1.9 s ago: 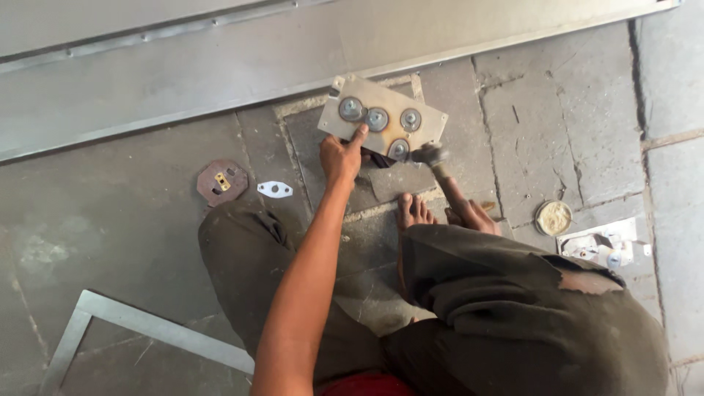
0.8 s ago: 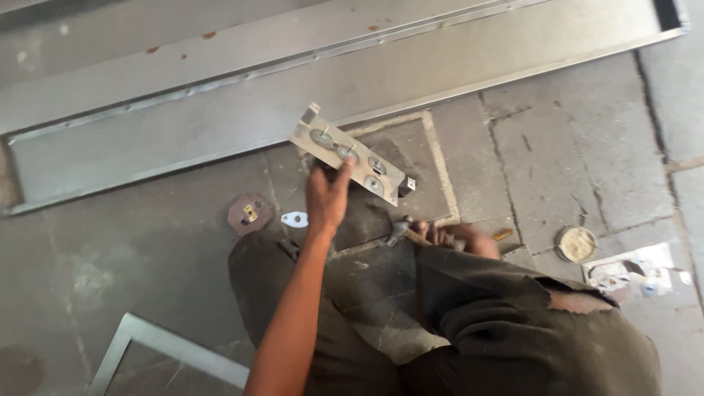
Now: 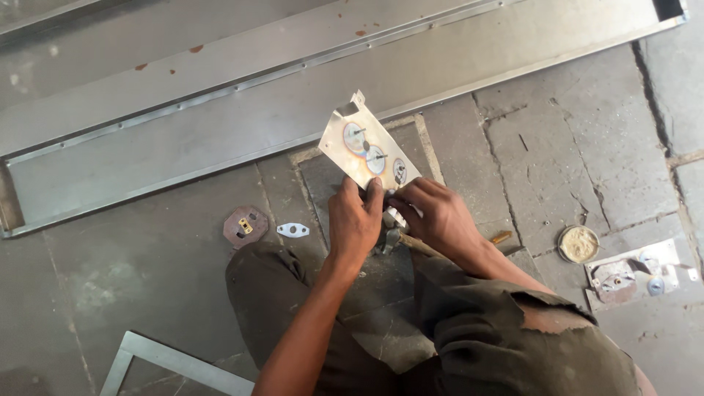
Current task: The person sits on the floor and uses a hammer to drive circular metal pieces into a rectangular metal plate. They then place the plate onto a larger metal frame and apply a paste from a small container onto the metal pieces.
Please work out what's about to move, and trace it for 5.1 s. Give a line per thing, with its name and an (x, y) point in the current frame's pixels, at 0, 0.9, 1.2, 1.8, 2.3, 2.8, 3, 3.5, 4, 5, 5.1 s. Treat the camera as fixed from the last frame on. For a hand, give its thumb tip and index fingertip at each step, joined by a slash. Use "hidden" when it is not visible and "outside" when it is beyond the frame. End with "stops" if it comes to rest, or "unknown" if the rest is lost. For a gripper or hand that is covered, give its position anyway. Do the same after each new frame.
rectangular metal plate with four discs: (370, 156) (404, 155) (408, 156) (411, 159) (419, 158) (423, 163) (419, 167) (418, 165) (423, 166) (438, 159) (431, 162)
left hand: (380, 180)/(368, 189) (410, 181)/(397, 193) (414, 183)/(400, 193) (420, 187)/(409, 200) (425, 192)/(412, 203) (428, 195)/(414, 209) (429, 194)/(417, 207) (428, 194)/(414, 209) (426, 195)/(413, 208) (441, 188)/(423, 175) (427, 187)/(412, 179)
right hand: (400, 207)/(392, 195) (424, 208)/(425, 196) (426, 210)/(425, 201) (443, 180)/(448, 179) (451, 186)/(451, 164) (453, 184)/(454, 172) (446, 185)/(452, 183) (447, 189)/(447, 183) (436, 213)/(440, 212) (547, 249)/(552, 234) (561, 240)/(562, 229)

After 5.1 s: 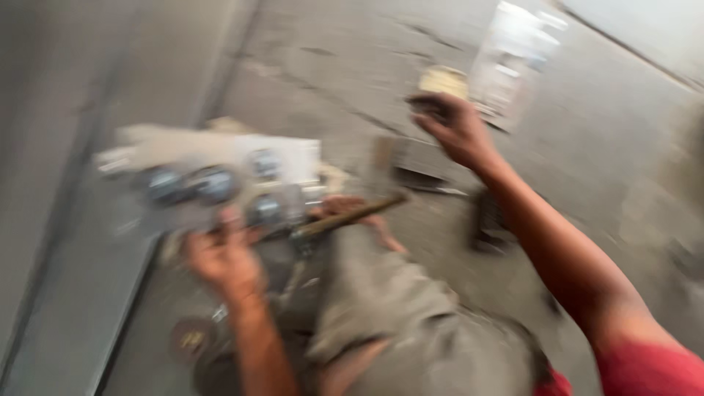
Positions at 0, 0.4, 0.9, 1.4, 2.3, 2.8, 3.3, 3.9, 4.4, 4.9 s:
rectangular metal plate with four discs: (215, 181) (208, 203) (143, 256) (112, 322) (154, 275) (166, 251) (202, 213) (206, 202) (207, 201) (75, 329)
wooden-handled hammer: (343, 218) (343, 218) (343, 218) (343, 218) (314, 251) (322, 246) (306, 250) (204, 289) (251, 272) (291, 275)
dark rectangular metal block: (159, 233) (159, 233) (159, 233) (196, 245) (178, 295) (178, 295) (178, 295) (178, 295) (178, 295) (198, 243)
left hand: (228, 212)/(220, 208) (193, 242)/(216, 236) (146, 293)/(152, 278) (123, 353)/(118, 343) (158, 295)/(158, 283) (172, 268)/(168, 252) (189, 224)/(178, 216) (198, 216)/(191, 211) (196, 212)/(190, 210) (61, 352)/(69, 344)
right hand: (414, 116)/(410, 101) (279, 144)/(272, 157) (244, 166)/(232, 151) (242, 239)/(186, 191) (324, 251)/(319, 233) (342, 252)/(326, 235) (336, 260)/(307, 238) (256, 267)/(209, 263) (304, 254)/(266, 247) (255, 226)/(201, 182)

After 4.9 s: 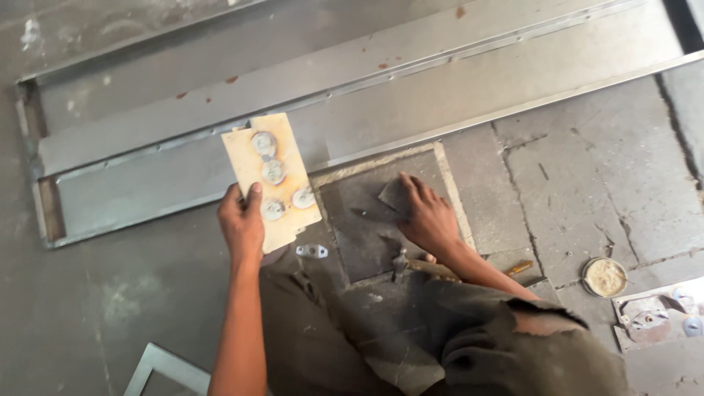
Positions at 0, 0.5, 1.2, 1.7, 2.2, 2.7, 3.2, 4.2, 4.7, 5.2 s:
rectangular metal plate with four discs: (272, 180) (296, 171) (298, 164) (363, 154) (364, 158) (363, 161) stops
dark rectangular metal block: (400, 197) (488, 239) (518, 232) stops
left hand: (257, 184)/(258, 185) (281, 179)/(280, 168) (286, 192)/(303, 172) (368, 183)/(370, 169) (317, 173)/(310, 169) (316, 174)/(309, 172) (318, 173)/(310, 173) (317, 174)/(312, 173) (318, 175)/(312, 174) (313, 181)/(306, 176)
right hand: (402, 225)/(407, 171) (477, 254)/(504, 220) (397, 158)/(402, 150) (428, 170)/(434, 141) (421, 153)/(414, 150) (420, 154)/(414, 150) (420, 151)/(414, 147) (422, 152)/(416, 147) (422, 151)/(416, 146) (429, 157)/(422, 134)

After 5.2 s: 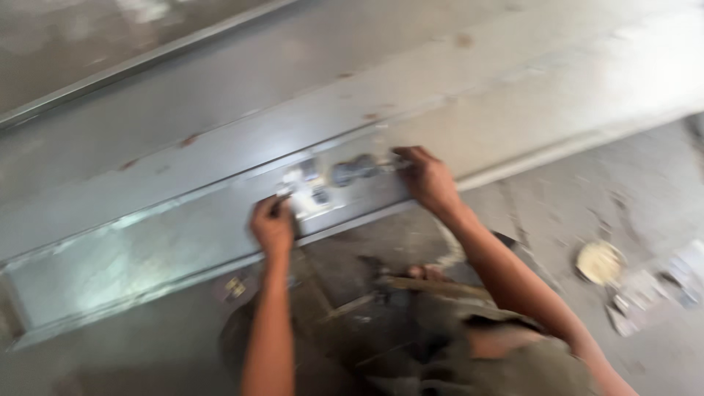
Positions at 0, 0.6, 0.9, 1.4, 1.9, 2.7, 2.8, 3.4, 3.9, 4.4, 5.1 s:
small round tin of paste: (600, 263) (600, 263) (600, 263) (587, 247) (522, 200) (525, 201) (523, 198) (517, 210) stops
thin metal applicator pin: hidden (605, 271) (595, 273) (567, 238) (536, 201) (528, 200) (529, 203) (432, 172) (347, 179) (340, 181) (347, 163)
left hand: (285, 200)/(277, 195) (246, 217)/(233, 210) (228, 223)/(216, 217) (234, 237)/(226, 231) (253, 237)/(249, 229) (351, 210)/(326, 162) (351, 210)/(324, 159) (350, 210)/(329, 159) (345, 212)/(328, 161) stops
right hand: (401, 169)/(391, 146) (603, 276)/(614, 268) (603, 276)/(602, 272) (585, 236)/(586, 230) (538, 200)/(539, 197) (529, 200)/(536, 202) (531, 206)/(538, 210) (444, 178)/(440, 172) (352, 183)/(351, 179) (351, 181)/(352, 181) (353, 163)/(352, 161)

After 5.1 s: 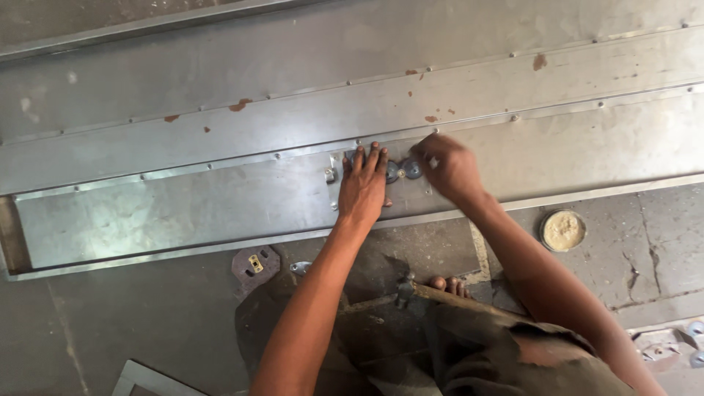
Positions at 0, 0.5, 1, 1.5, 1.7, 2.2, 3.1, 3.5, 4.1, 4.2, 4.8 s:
thin metal applicator pin: (410, 153) (430, 140) (427, 140) (462, 182) (434, 189) (431, 189) (403, 190) (405, 187) (596, 214) (581, 218) (583, 213)
left hand: (387, 202)/(383, 150) (387, 205)/(381, 150) (386, 205)/(380, 151) (386, 205)/(380, 149) (387, 204)/(380, 148) (388, 204)/(380, 148) (391, 201)/(385, 154) (347, 184)/(288, 173) stops
right hand: (417, 155)/(416, 153) (438, 141)/(434, 138) (430, 142)/(432, 143) (468, 184)/(465, 175) (439, 195)/(436, 189) (432, 192)/(431, 191) (410, 197)/(408, 191) (410, 194)/(409, 190) (603, 216)/(597, 210) (587, 225)/(584, 220) (590, 215)/(591, 208)

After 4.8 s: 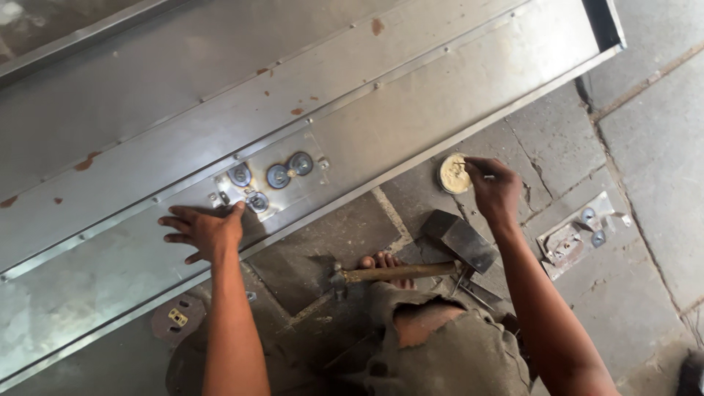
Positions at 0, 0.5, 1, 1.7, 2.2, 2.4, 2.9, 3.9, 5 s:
thin metal applicator pin: (462, 164) (266, 194) (241, 195) (246, 188) (242, 192) (249, 186) (247, 190) (241, 191) (240, 196)
right hand: (467, 164)/(467, 157) (278, 190)/(272, 184) (248, 191)/(250, 190) (251, 186)/(256, 189) (253, 184)/(251, 190) (260, 181)/(257, 187) (259, 179)/(257, 189) (249, 189)/(247, 185) (256, 194)/(248, 198)

